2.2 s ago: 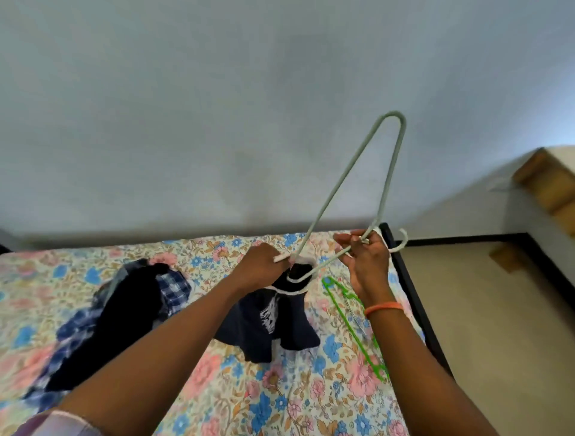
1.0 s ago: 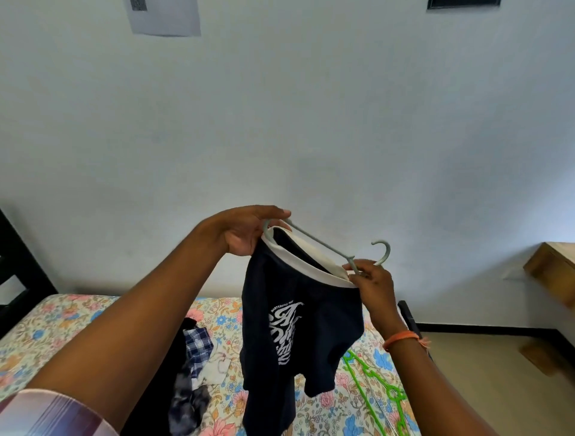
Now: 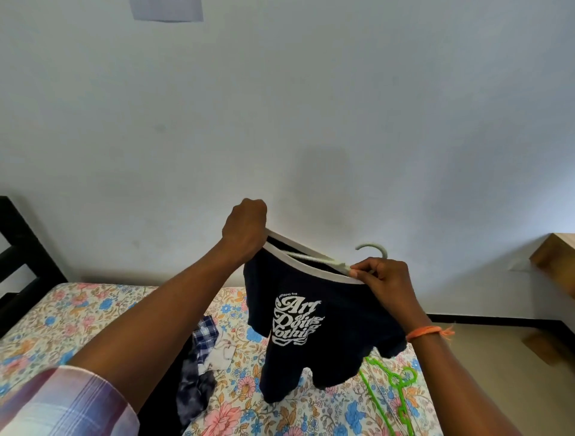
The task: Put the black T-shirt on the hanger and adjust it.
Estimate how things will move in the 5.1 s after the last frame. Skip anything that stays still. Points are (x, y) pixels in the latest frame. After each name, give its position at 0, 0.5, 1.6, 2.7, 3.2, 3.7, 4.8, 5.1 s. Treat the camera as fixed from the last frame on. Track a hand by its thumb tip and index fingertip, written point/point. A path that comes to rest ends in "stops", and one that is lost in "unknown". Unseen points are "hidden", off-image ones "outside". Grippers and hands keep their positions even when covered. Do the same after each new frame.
dark T-shirt with white collar and 'Art of Doing Nothing' print: (310, 319) (306, 334) (318, 336) (291, 329) (300, 350) (312, 347) stops
pale grey-green hanger: (346, 268) (328, 260) (354, 254) (359, 270) (346, 269) (354, 266) (340, 275) (332, 279)
left hand: (248, 225)/(256, 225) (310, 235)/(315, 239) (287, 264)/(277, 243) (261, 200)/(252, 222) (239, 245)/(228, 255) (242, 237)/(239, 247) (301, 273)/(294, 276) (268, 291)/(251, 292)
right hand: (352, 273)/(351, 270) (323, 274)/(320, 242) (350, 254)/(351, 217) (355, 272)/(380, 233) (341, 267)/(359, 224) (346, 265)/(357, 218) (365, 303)/(367, 307) (357, 304)/(362, 306)

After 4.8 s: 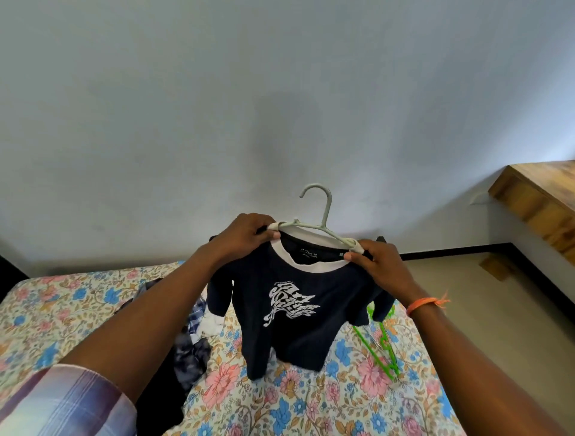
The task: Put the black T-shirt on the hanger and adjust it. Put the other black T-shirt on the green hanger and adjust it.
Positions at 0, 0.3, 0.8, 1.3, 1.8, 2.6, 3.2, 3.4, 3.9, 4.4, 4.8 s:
dark T-shirt with white collar and 'Art of Doing Nothing' print: (296, 304) (290, 299) (260, 274) (272, 297) (272, 296) (269, 291) (274, 297) (275, 296) (276, 307) (275, 320) (279, 335)
pale grey-green hanger: (319, 230) (313, 236) (286, 262) (287, 268) (281, 274) stops
left hand: (279, 234)/(272, 238) (247, 256)/(230, 260) (236, 276)/(230, 282) (243, 280)/(244, 277) (267, 341)/(251, 344) (255, 328)/(258, 334) (251, 322)/(256, 320) (249, 334)/(251, 336) (243, 339)/(243, 347) (258, 387)/(251, 384) (240, 411)/(234, 414)
right hand: (345, 254)/(348, 257) (338, 256)/(343, 257) (312, 267)/(316, 271) (308, 272)/(309, 274) (314, 330)/(328, 330) (317, 342)/(314, 356) (327, 348)/(323, 355) (328, 357)/(324, 368) (338, 368)/(334, 379) (335, 392)/(338, 397) (353, 411)/(363, 411)

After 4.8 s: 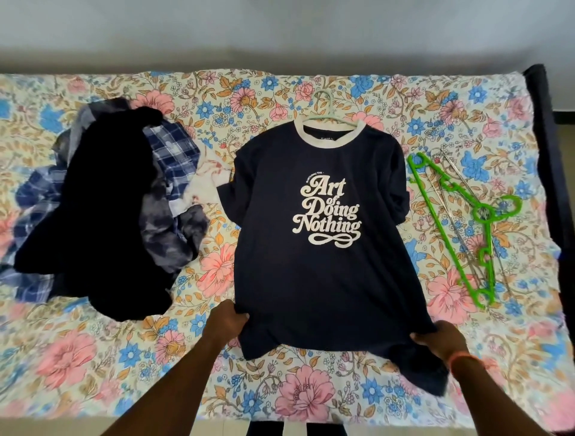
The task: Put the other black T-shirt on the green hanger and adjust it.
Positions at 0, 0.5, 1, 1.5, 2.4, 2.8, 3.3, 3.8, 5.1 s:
dark T-shirt with white collar and 'Art of Doing Nothing' print: (323, 245) (425, 409) stops
black T-shirt with 'San Francisco' print: (106, 216) (106, 216) (118, 208) (98, 229) (331, 286) (367, 390) (381, 371) (350, 240) outside
left hand: (247, 314)/(240, 314) (170, 266)/(168, 271) (100, 224)/(95, 228) (19, 221)/(28, 235) (364, 208)/(406, 264) unknown
right hand: (410, 340)/(423, 339) (296, 303)/(309, 295) (115, 216)/(127, 220) (43, 222)/(63, 212) (496, 295)/(502, 276) unknown

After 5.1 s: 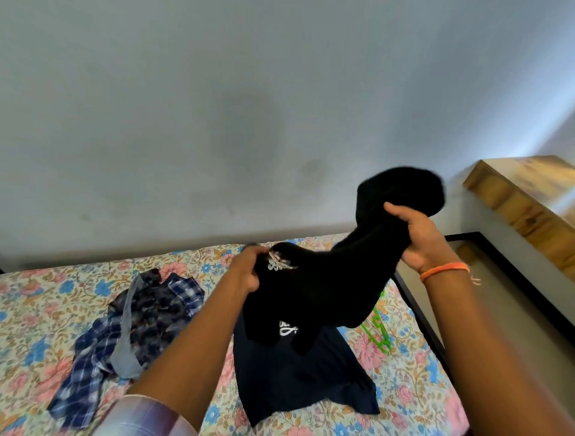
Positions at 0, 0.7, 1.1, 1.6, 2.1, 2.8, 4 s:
black T-shirt with 'San Francisco' print: (332, 274) (299, 273) (317, 335) (298, 345) (319, 325) (307, 300) (343, 298)
bright green plastic hanger: (377, 331) (377, 331) (377, 331) (377, 331) (377, 331) (377, 331) (359, 307)
left hand: (274, 251)/(275, 253) (314, 222)/(322, 224) (300, 265)/(302, 285) (271, 319)/(273, 319) (300, 294)/(303, 296) (323, 247)/(311, 259) (333, 275)/(333, 283)
right hand: (383, 206)/(373, 205) (324, 238)/(328, 220) (317, 258)/(319, 249) (337, 266)/(342, 257) (349, 268)/(350, 258) (351, 326)/(350, 315) (377, 301)/(379, 291)

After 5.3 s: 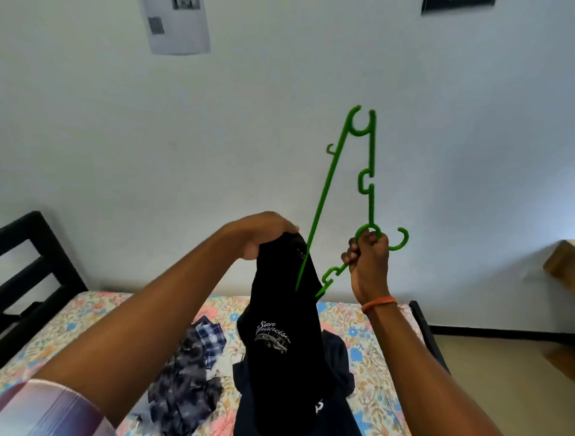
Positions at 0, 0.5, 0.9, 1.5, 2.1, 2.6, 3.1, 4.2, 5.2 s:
black T-shirt with 'San Francisco' print: (283, 333) (253, 340) (252, 348) (265, 347) (264, 363) (276, 371) (299, 389) (251, 349) (242, 340)
bright green plastic hanger: (349, 211) (330, 233) (297, 253) (281, 251) (301, 267) (287, 264) (300, 246) (289, 263) (287, 285)
left hand: (299, 228)/(295, 244) (269, 166)/(280, 230) (267, 157)/(285, 224) (265, 235)/(273, 238) (278, 193)/(311, 223) (264, 267)/(272, 239) (258, 336)/(257, 349) (231, 243)/(223, 253) (206, 241)/(207, 248)
right hand: (361, 234)/(369, 241) (344, 256)/(343, 263) (326, 268)/(321, 278) (325, 270)/(328, 273) (333, 275)/(335, 259) (327, 268)/(319, 271) (342, 239)/(342, 245) (338, 280)/(336, 292) (325, 294)/(332, 305)

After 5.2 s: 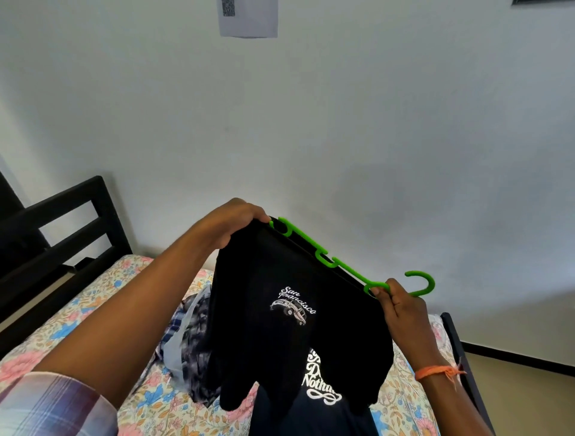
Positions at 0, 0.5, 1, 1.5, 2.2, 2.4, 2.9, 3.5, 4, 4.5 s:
black T-shirt with 'San Francisco' print: (292, 319) (299, 357) (262, 342) (289, 340) (327, 343) (329, 344) (292, 341) (321, 363) (324, 344) (337, 361)
bright green plastic hanger: (350, 272) (356, 298) (323, 303) (343, 259) (380, 256) (383, 262) (355, 284) (350, 274) (373, 271) (378, 267)
left hand: (268, 220)/(266, 227) (290, 227)/(288, 242) (299, 199)/(306, 215) (284, 246)/(262, 256) (279, 274)/(276, 260) (271, 266)/(256, 275) (285, 224)/(292, 243) (308, 294)/(296, 299) (344, 243)/(355, 254) (334, 291)/(311, 293)
right hand: (376, 289)/(382, 300) (360, 294)/(354, 281) (314, 308)/(313, 280) (344, 247)/(356, 218) (387, 239)/(411, 211) (389, 252)/(411, 211) (367, 280)/(376, 238) (360, 264)/(370, 216) (376, 274)/(382, 238) (384, 243)/(405, 210)

